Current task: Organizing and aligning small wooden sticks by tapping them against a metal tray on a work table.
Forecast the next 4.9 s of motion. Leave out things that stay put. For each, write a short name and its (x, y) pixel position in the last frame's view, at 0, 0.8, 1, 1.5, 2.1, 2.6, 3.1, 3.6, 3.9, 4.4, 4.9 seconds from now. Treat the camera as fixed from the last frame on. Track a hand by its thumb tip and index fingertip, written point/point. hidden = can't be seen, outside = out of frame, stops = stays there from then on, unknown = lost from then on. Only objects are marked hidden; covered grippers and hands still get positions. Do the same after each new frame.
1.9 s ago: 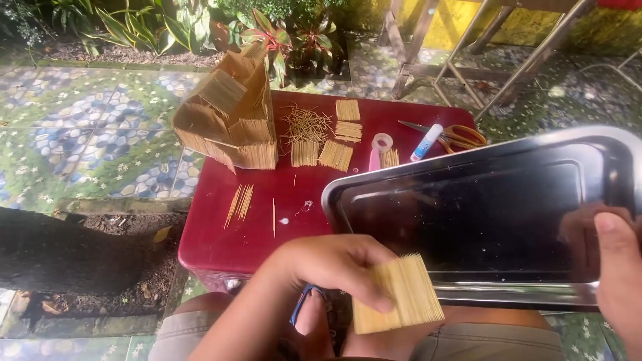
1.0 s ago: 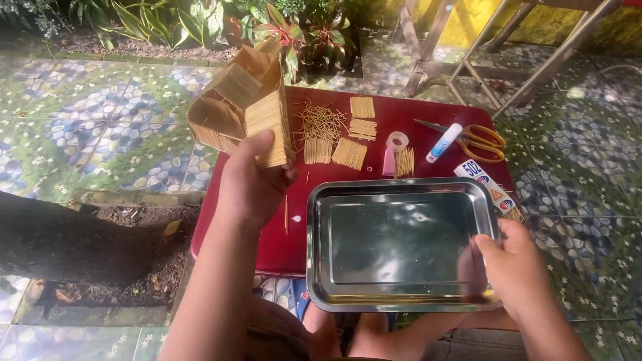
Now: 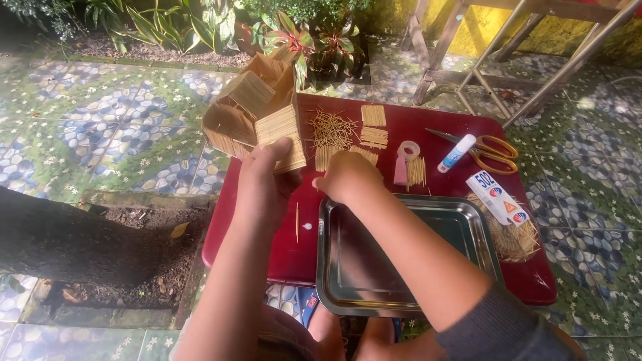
metal tray: (406, 256) (406, 256) (406, 256) (403, 250) (394, 252) (384, 242) (379, 238) stops
flat panel of toothpicks: (281, 139) (276, 139) (275, 140) (283, 140) (289, 144) (290, 146) (299, 148) stops
left hand: (288, 143)/(289, 151) (284, 141)/(285, 143) (285, 140)/(285, 143) (289, 142)/(283, 154) (295, 147)/(289, 162) (296, 147)/(292, 159) (307, 148)/(306, 157) (308, 148)/(309, 156) (318, 142)/(318, 151) stops
right hand: (321, 185)/(331, 184) (340, 123)/(340, 127) (344, 117)/(339, 116) (365, 319)/(366, 264) (362, 302)/(336, 286) (349, 292)/(328, 273) (436, 189)/(435, 185) (433, 194)/(436, 191) (426, 196)/(436, 190) (427, 175)/(437, 173) (426, 164)/(426, 164)

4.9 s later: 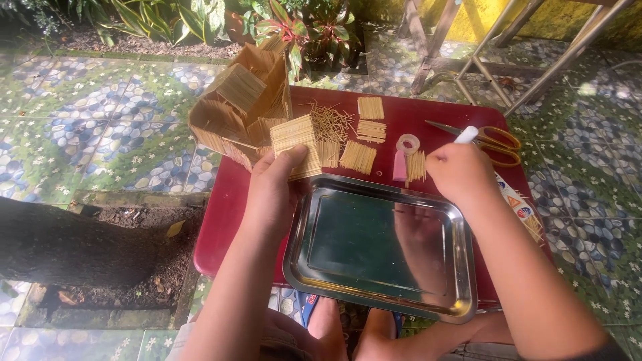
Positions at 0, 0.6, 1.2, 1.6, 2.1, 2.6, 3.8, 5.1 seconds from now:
metal tray: (380, 246) (383, 244) (393, 236) stops
flat panel of toothpicks: (296, 148) (331, 161) (382, 213) (383, 204) (390, 209) (425, 179) (408, 195) (395, 207)
left hand: (309, 145)/(310, 152) (343, 164)/(336, 170) (376, 228)/(371, 230) (384, 218)/(379, 210) (389, 225)/(387, 208) (374, 198)/(358, 193) (399, 208)/(386, 195) (380, 205)/(378, 217)
right hand: (428, 161)/(429, 161) (406, 216)/(405, 201) (417, 212)/(408, 188) (411, 210)/(401, 200) (404, 216)/(393, 210) (438, 184)/(433, 190) (421, 199)/(415, 203) (407, 211)/(403, 215)

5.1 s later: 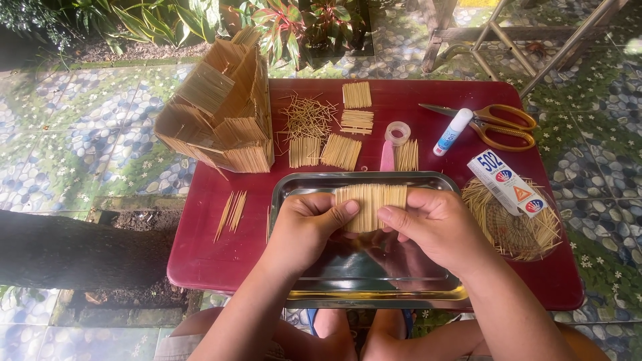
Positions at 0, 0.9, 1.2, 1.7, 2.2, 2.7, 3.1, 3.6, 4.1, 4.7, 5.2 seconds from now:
flat panel of toothpicks: (369, 207) (372, 207) (372, 205) (370, 205) (370, 205) (371, 201) (372, 197) (373, 192) (370, 204) (372, 206) (376, 206)
left hand: (354, 205)/(353, 219) (356, 204)/(352, 198) (352, 205)/(348, 202) (363, 207)/(357, 208) (363, 206)/(356, 205) (354, 206)/(359, 200) (348, 204)/(357, 198) (363, 208)/(378, 186) (365, 222)/(385, 194) (356, 219)/(381, 195) (354, 219)/(381, 195)
right hand: (380, 213)/(379, 216) (383, 213)/(381, 209) (384, 208)/(384, 207) (384, 207)/(386, 209) (389, 206)/(390, 207) (403, 201)/(385, 194) (387, 207)/(382, 197) (394, 202)/(375, 195) (386, 220)/(364, 215) (387, 223)/(361, 221) (391, 219)/(365, 217)

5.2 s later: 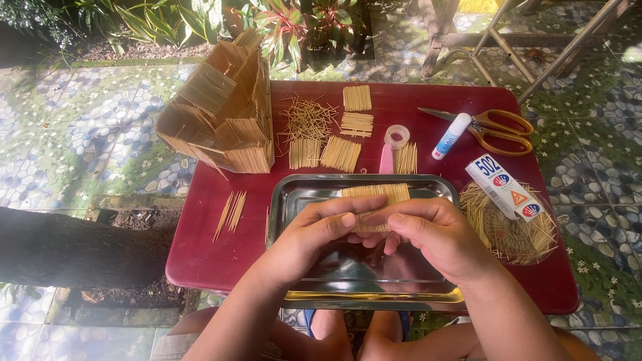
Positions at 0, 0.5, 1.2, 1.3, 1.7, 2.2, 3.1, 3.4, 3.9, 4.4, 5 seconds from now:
flat panel of toothpicks: (375, 208) (370, 204) (376, 214) (377, 216) (378, 222) (379, 223) (361, 198) (363, 201) (364, 202) (368, 203) (369, 207)
left hand: (354, 219)/(381, 197) (354, 218)/(380, 197) (366, 229)/(392, 210) (370, 233)/(396, 213) (370, 234)/(398, 218) (364, 232)/(392, 220) (351, 200)/(350, 198) (355, 204)/(350, 216) (357, 206)/(349, 220) (358, 209)/(351, 220) (355, 213)/(349, 221)
right hand: (390, 220)/(365, 218) (399, 211)/(375, 206) (387, 213)/(358, 197) (395, 209)/(363, 195) (395, 209)/(364, 202) (393, 203)/(364, 204) (382, 202)/(379, 208) (385, 199)/(385, 209) (387, 199)/(385, 209) (384, 199)/(383, 209) (384, 204)/(385, 212)

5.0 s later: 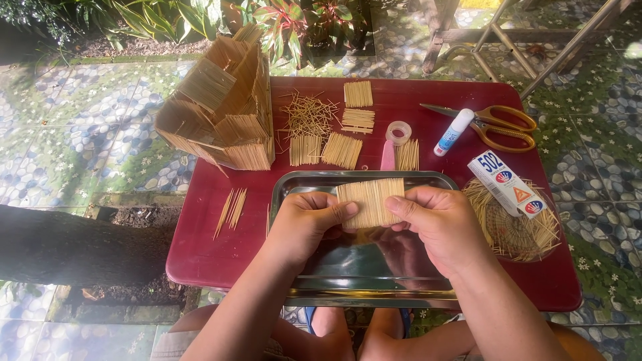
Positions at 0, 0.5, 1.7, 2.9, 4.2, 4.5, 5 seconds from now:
left hand: (356, 209)/(350, 218) (356, 210)/(349, 218) (356, 210)/(349, 218) (367, 208)/(361, 213) (364, 206)/(359, 204) (365, 209)/(360, 206) (352, 199)/(352, 208)
right hand: (386, 200)/(387, 208) (389, 201)/(389, 209) (385, 200)/(389, 215) (375, 203)/(374, 211) (376, 208)/(378, 210) stops

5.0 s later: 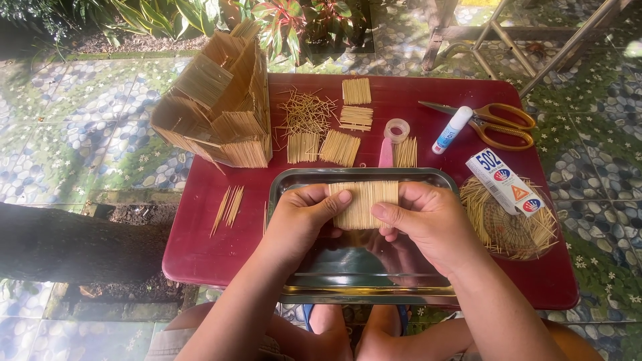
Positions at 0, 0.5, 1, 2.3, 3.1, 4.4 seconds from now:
flat panel of toothpicks: (363, 205) (361, 208) (358, 211) (357, 212) (356, 197) (338, 157)
left hand: (349, 196)/(350, 205) (363, 211)/(358, 207) (364, 216)/(360, 212) (363, 212)/(359, 212) (359, 208)/(351, 201) (325, 166)/(315, 138)
right hand: (373, 209)/(375, 212) (368, 210)/(369, 211) (367, 215)/(369, 211) (360, 219)/(362, 219) (381, 198)/(378, 201) (439, 162)/(423, 160)

